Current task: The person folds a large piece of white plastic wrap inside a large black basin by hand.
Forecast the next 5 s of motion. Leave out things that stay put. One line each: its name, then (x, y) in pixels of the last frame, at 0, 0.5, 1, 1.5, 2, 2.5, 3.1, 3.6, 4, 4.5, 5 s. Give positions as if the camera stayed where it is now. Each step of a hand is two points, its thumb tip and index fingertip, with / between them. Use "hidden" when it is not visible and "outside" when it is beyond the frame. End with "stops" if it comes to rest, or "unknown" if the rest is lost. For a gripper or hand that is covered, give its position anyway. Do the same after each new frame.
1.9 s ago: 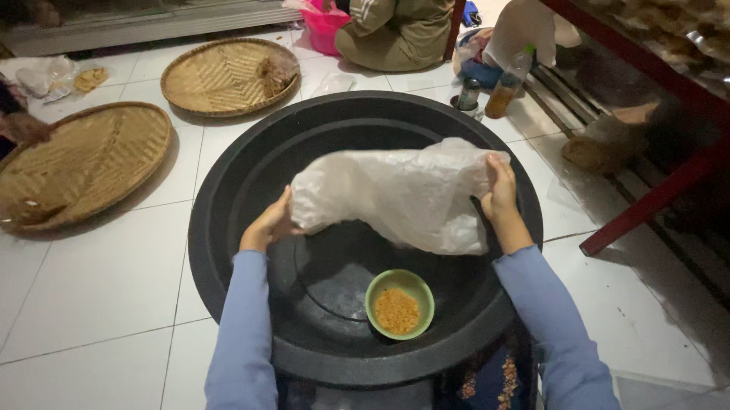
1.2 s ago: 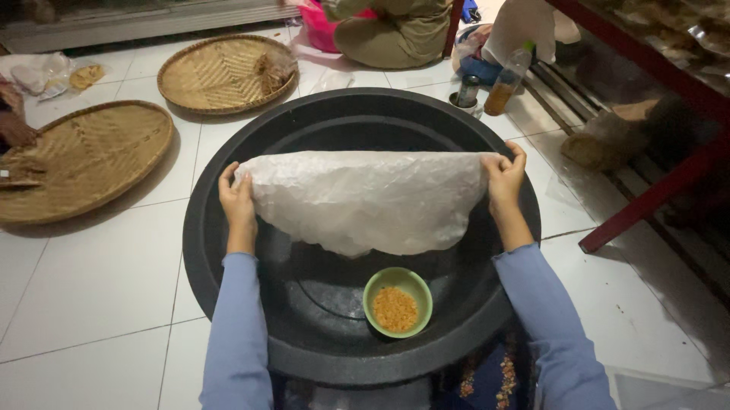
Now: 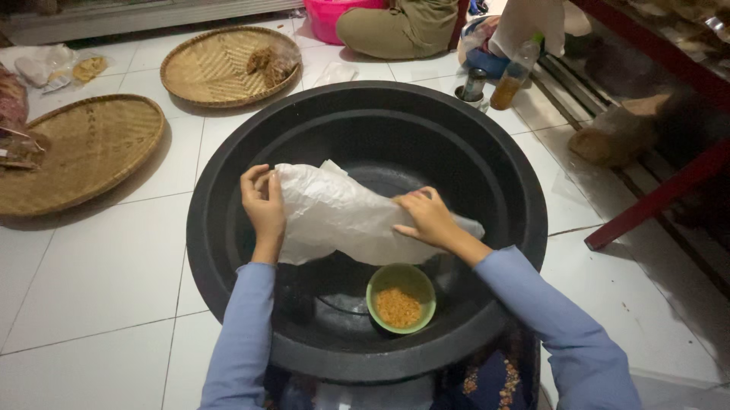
large white plastic wrap: (348, 216) (356, 206) (361, 193) (389, 214) (380, 223) (373, 198) (374, 226) (377, 237) (387, 226) (379, 224) (379, 224)
left hand: (275, 176)/(266, 167) (321, 217)/(304, 182) (320, 205)/(306, 181) (367, 235)/(366, 223) (337, 221)/(342, 210) (291, 189)/(290, 187) (333, 202)/(333, 194) (338, 227)/(337, 214) (362, 231)/(363, 228) (346, 207)/(343, 197) (341, 204)/(331, 197)
right hand: (395, 229)/(393, 200) (417, 198)/(412, 189) (422, 188)/(420, 174) (386, 228)/(367, 227) (408, 202)/(407, 193) (450, 178)/(446, 167) (385, 242)/(376, 234) (394, 234)/(391, 228) (399, 210)/(403, 204) stops

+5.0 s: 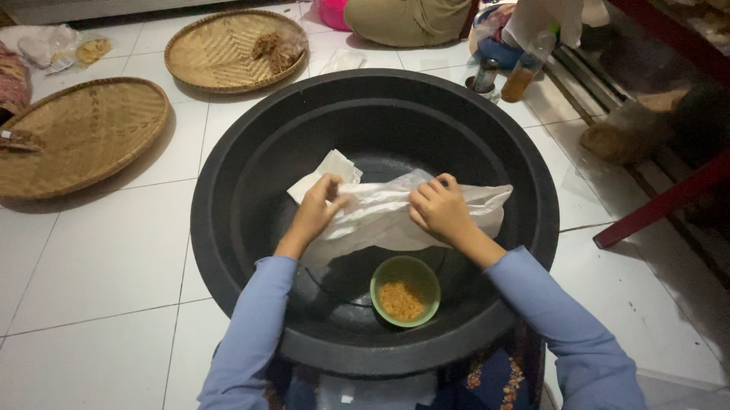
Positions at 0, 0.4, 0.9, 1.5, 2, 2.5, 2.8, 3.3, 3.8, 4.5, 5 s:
large white plastic wrap: (388, 218) (380, 214) (379, 197) (362, 183) (433, 181) (430, 188) (425, 182) (431, 189) (444, 188) (432, 190) (415, 203)
left hand: (350, 197)/(340, 189) (337, 186)/(332, 182) (312, 172)/(308, 169) (266, 161)/(263, 159) (367, 207)/(365, 199) (357, 190)/(356, 187) (368, 201)/(366, 200) (359, 194)/(362, 191) (395, 236)/(381, 190) (361, 197)/(358, 173) (358, 195)/(355, 190)
right hand: (410, 207)/(416, 200) (407, 208)/(412, 199) (429, 183)/(437, 175) (458, 180)/(460, 168) (388, 234)/(382, 210) (414, 218)/(414, 213) (402, 241)/(397, 223) (410, 212)/(414, 205) (419, 204)/(426, 197) (415, 210)/(413, 199) (418, 201)/(421, 188)

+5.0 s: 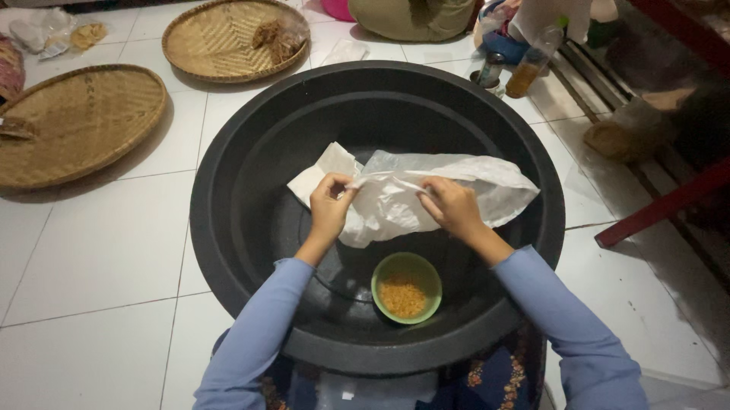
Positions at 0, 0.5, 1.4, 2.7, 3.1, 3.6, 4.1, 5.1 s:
large white plastic wrap: (415, 198) (461, 205) (461, 209) (366, 193) (341, 191) (342, 192) (347, 202) (370, 199)
left hand: (358, 188)/(354, 183) (390, 218)/(386, 210) (394, 215)/(391, 204) (261, 161)/(253, 162) (227, 170)/(220, 172) (228, 172)/(221, 171) (278, 161)/(268, 144) (302, 176)/(300, 170)
right hand: (418, 195)/(422, 183) (401, 220)/(396, 213) (405, 214)/(404, 209) (399, 239)/(393, 225) (398, 240)/(409, 233) (412, 229)/(425, 229) (417, 209)/(424, 206) (429, 190)/(443, 155)

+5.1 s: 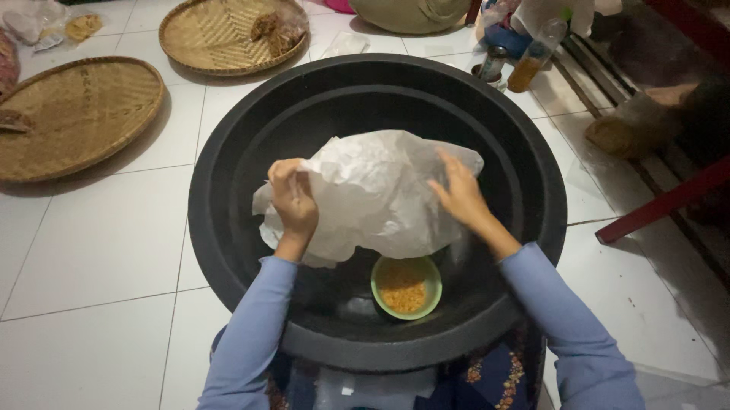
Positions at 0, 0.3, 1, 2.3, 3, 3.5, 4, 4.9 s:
large white plastic wrap: (371, 194) (367, 189) (358, 190) (344, 182) (356, 197) (354, 200) (343, 186) (355, 149)
left hand: (302, 171)/(300, 165) (261, 162)/(260, 155) (221, 157)/(222, 156) (205, 168)/(207, 163) (356, 183)/(350, 149) (337, 172)/(343, 160) (268, 164)/(249, 151) (270, 166)/(255, 157)
right hand: (431, 184)/(445, 148) (476, 157)/(488, 153) (507, 138)/(503, 140) (493, 138)/(493, 136) (438, 184)/(439, 185) (437, 191)/(448, 185) (395, 232)/(398, 210) (511, 146)/(523, 139)

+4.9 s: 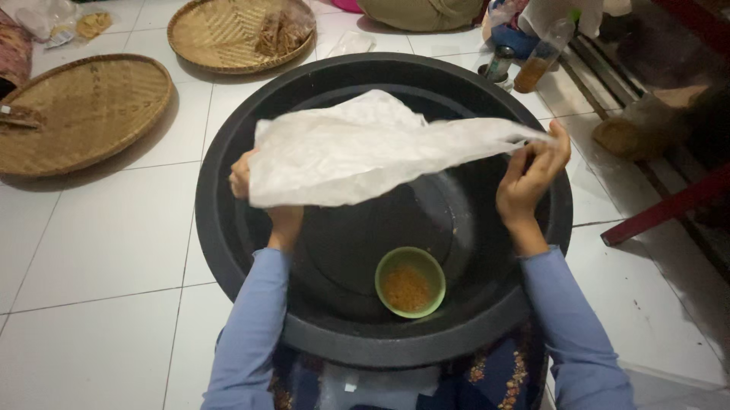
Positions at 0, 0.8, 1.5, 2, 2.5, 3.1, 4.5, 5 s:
large white plastic wrap: (363, 148) (355, 160) (366, 152) (365, 158) (373, 146) (377, 154) (381, 172) (373, 180)
left hand: (278, 164)/(263, 154) (254, 151)/(252, 155) (266, 150)/(260, 152) (269, 154)/(271, 146) (265, 148)/(272, 149) (258, 148)/(267, 128) (272, 156)/(270, 157) (253, 149)/(252, 140)
right hand: (519, 147)/(532, 139) (492, 157)/(500, 151) (512, 142)/(520, 147) (491, 153)/(521, 123) (468, 176)/(464, 172) (485, 154)/(480, 145) (493, 150)/(497, 146) (491, 155)/(492, 147)

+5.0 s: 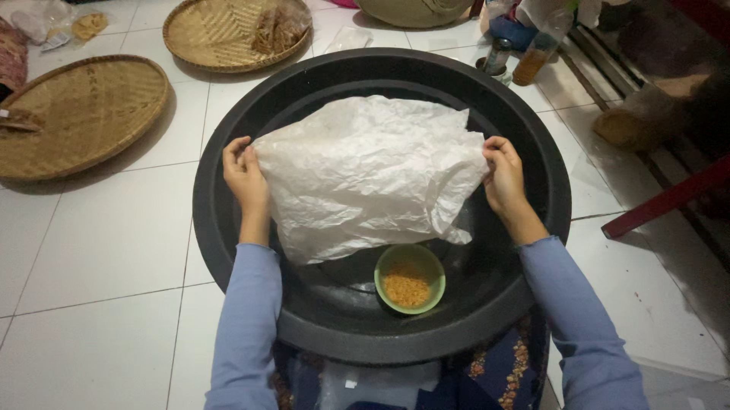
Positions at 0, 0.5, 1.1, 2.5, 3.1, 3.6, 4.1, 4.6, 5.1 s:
large white plastic wrap: (370, 178) (367, 179) (367, 178) (369, 186) (382, 191) (382, 174) (389, 205) (395, 218) (395, 234)
left hand: (249, 148)/(248, 140) (257, 149)/(246, 139) (251, 149)/(247, 140) (349, 186)/(332, 157) (346, 185)/(338, 157) (332, 180)/(324, 154) (343, 199)/(341, 163) (342, 212)/(353, 187) (345, 222)/(360, 197)
right hand: (487, 152)/(487, 144) (490, 146)/(489, 145) (486, 145)/(490, 141) (423, 196)/(423, 169) (462, 158)/(465, 158) (464, 160)/(460, 141) (475, 152)/(476, 145) (472, 156)/(471, 155) (468, 171)/(465, 174)

